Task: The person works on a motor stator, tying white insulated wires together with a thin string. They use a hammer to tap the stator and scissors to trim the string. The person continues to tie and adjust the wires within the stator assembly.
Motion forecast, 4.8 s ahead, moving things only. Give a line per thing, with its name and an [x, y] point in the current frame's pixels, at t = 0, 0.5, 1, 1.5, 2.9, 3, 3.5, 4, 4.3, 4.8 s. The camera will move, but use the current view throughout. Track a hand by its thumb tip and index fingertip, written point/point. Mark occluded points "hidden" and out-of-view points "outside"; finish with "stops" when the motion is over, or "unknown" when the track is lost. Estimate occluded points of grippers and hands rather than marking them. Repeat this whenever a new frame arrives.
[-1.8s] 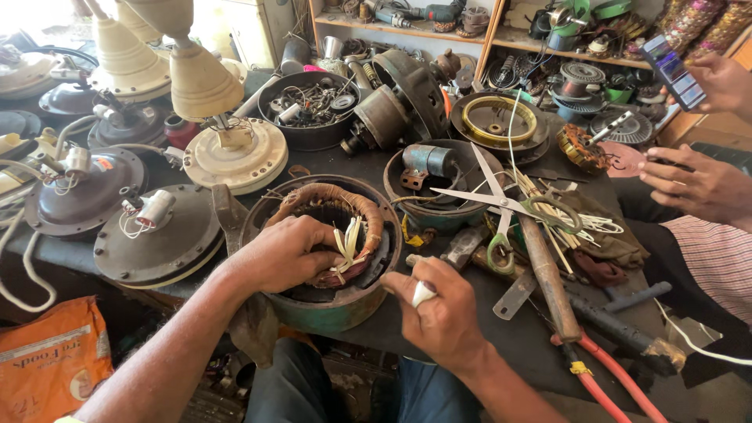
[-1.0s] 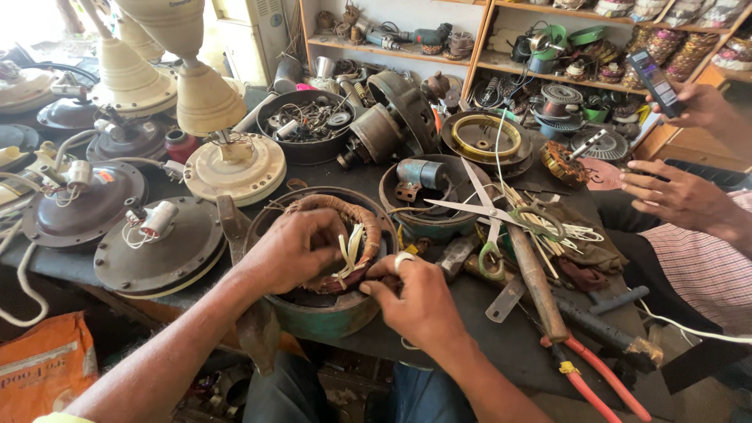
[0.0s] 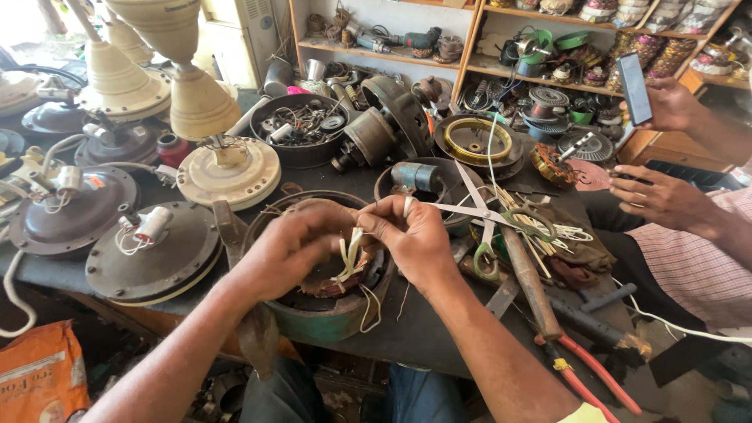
bundle of white insulated wires: [350, 255] [345, 254] [352, 259] [351, 252] [350, 248] [350, 248] [350, 248] [352, 248] [312, 276] [345, 264]
thin white string: [370, 309] [375, 309] [379, 312] [371, 308] [359, 290] [362, 284] [359, 282] [363, 284] [359, 277] [366, 271]
left hand: [338, 243]/[347, 221] [343, 262]/[354, 256] [345, 267]/[362, 259] [328, 252]/[338, 223] [342, 294]/[349, 284] [342, 292]/[349, 281] [355, 291]/[351, 258] [353, 264]/[337, 230] [319, 280]/[329, 265] [365, 251]/[372, 246]
right hand: [361, 220]/[360, 222] [379, 216]/[375, 219] [408, 208]/[405, 209] [416, 283]/[421, 256] [374, 287]/[370, 285] [373, 280]/[371, 273] [365, 293]/[368, 257] [372, 273]/[387, 242] [373, 266]/[385, 235] [376, 255]/[385, 226]

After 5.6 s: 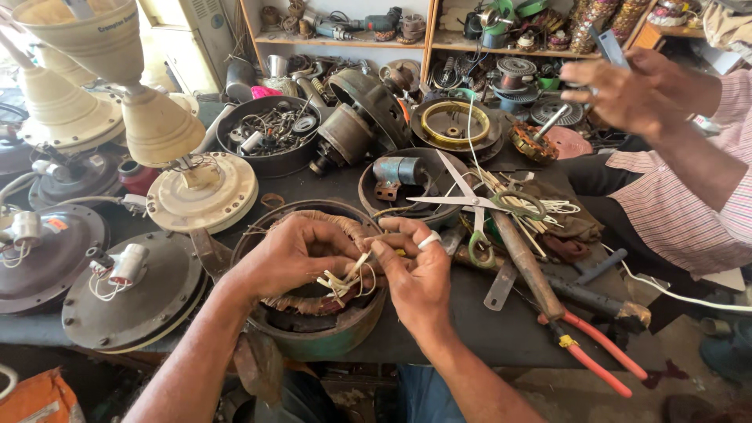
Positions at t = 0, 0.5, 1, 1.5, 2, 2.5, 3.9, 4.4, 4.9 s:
thin white string: [365, 277] [354, 273] [358, 272] [347, 279] [360, 291] [352, 288] [350, 297] [342, 286] [350, 293]
left hand: [350, 270]/[355, 261] [344, 260]/[349, 251] [350, 257]/[353, 259] [345, 263]/[352, 264] [326, 264]/[329, 256] [311, 264]/[326, 255] [323, 265]/[329, 258] [318, 261]/[325, 256] [303, 275]/[321, 262]
right hand: [376, 244]/[383, 223] [357, 277]/[376, 227] [359, 279]/[372, 230] [362, 273]/[358, 263] [374, 309]/[380, 305] [377, 300]/[376, 302] [361, 316]/[365, 313] [374, 299]/[376, 296] [378, 298]/[381, 298]

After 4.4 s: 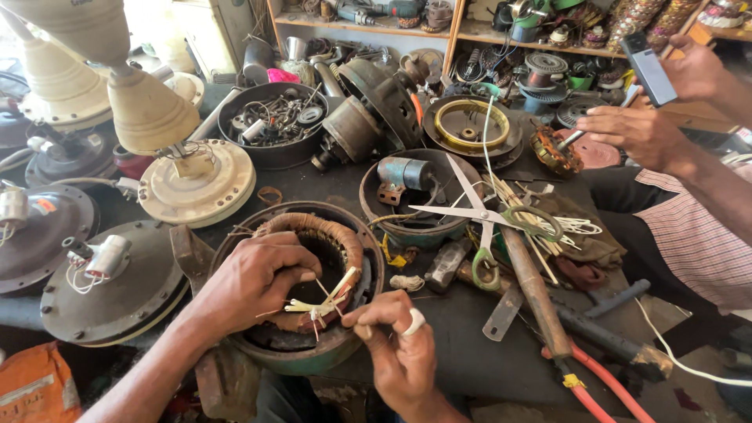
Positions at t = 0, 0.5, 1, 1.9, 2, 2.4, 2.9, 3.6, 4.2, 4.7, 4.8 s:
left hand: [304, 273]/[312, 267] [288, 285]/[309, 271] [294, 249]/[297, 240] [335, 290]/[327, 298] [334, 291]/[325, 299] [329, 294]/[335, 288] [332, 296]/[338, 286] [325, 288]/[321, 275] [326, 285]/[326, 277] [324, 290]/[327, 270] [322, 289]/[328, 263]
right hand: [361, 321]/[362, 319] [365, 319]/[368, 321] [361, 328]/[364, 329] [364, 324]/[366, 326] [364, 322]/[364, 325] [356, 294]/[358, 286] [354, 288]/[360, 235] [355, 288]/[342, 271] [350, 287]/[345, 278] [352, 301]/[341, 281] [352, 302]/[335, 284]

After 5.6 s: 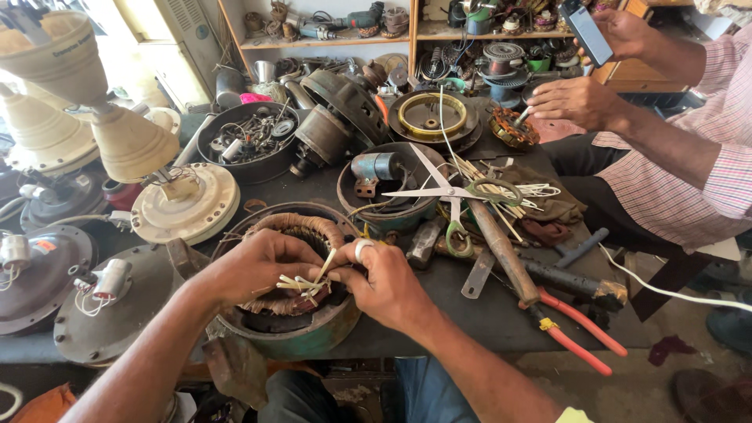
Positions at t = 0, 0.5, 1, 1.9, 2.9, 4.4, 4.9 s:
thin white string: [323, 284] [325, 275] [338, 288] [333, 298] [331, 287] [333, 293] [336, 294]
left hand: [316, 276]/[323, 276] [328, 257]/[337, 243] [318, 276]/[335, 272] [327, 274]/[335, 275] [316, 279]/[328, 271] [304, 269]/[307, 266] [309, 263]/[312, 256]
right hand: [335, 273]/[331, 264] [335, 274]/[343, 238] [344, 295]/[347, 287] [346, 289]/[349, 275] [342, 282]/[345, 278] [347, 299]/[331, 283] [357, 303]/[354, 301]

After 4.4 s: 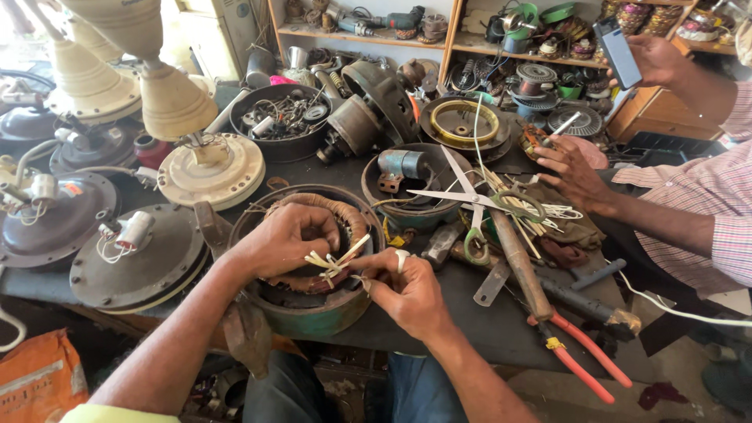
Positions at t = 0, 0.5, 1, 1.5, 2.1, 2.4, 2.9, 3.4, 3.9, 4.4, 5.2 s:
thin white string: [353, 277] [355, 279] [365, 290] [357, 284] [349, 270] [347, 268] [350, 264] [351, 263] [352, 264] [349, 264] [346, 265]
left hand: [327, 250]/[330, 248] [333, 244]/[336, 238] [331, 236]/[337, 236] [335, 241]/[334, 242] [327, 257]/[338, 248] [334, 251]/[339, 242] [337, 251]/[350, 223] [340, 252]/[358, 209] [343, 248]/[361, 220] [345, 255]/[362, 209] [342, 259]/[351, 245]
right hand: [366, 285]/[353, 267] [374, 291]/[372, 288] [374, 307]/[367, 280] [373, 293]/[363, 288] [361, 275]/[357, 272] [357, 268]/[355, 260] [359, 251]/[372, 232] [365, 248]/[383, 223] [363, 250]/[380, 223] [360, 257]/[374, 211] [360, 256]/[376, 217]

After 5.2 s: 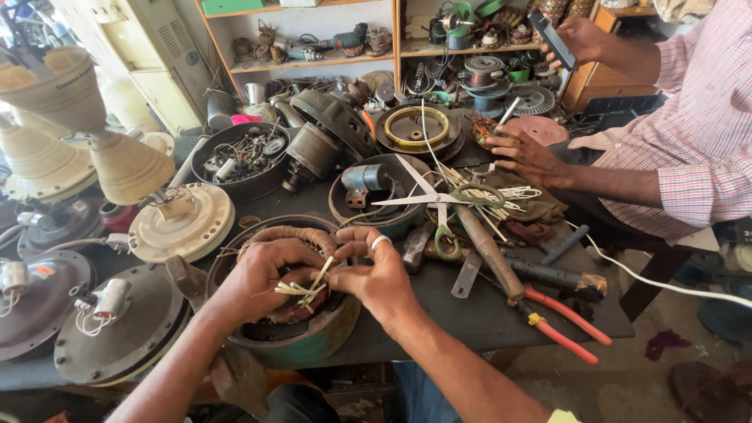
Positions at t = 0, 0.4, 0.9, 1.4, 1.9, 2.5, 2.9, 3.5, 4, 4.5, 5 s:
bundle of white insulated wires: [305, 288] [308, 283] [311, 284] [304, 284] [310, 285] [309, 283] [307, 282] [308, 284] [306, 286] [280, 283] [263, 301]
thin white string: [320, 287] [318, 291] [315, 296] [311, 301] [313, 295] [324, 293] [322, 297] stops
left hand: [315, 281]/[320, 266] [308, 281]/[314, 274] [319, 281]/[328, 283] [310, 285]/[313, 290] [316, 281]/[318, 284] [310, 278]/[316, 272] [297, 284]/[307, 271] [281, 295]/[306, 270] [299, 299]/[312, 271] [306, 293]/[299, 289] [283, 312]/[295, 285]
right hand: [331, 275]/[341, 235] [326, 282]/[341, 228] [333, 297]/[340, 286] [327, 313]/[332, 306] [317, 302]/[334, 291] [332, 303]/[331, 296] [330, 312]/[330, 306] [334, 309]/[330, 309] [334, 307]/[335, 307] [338, 307]/[343, 305] [340, 306]/[347, 305]

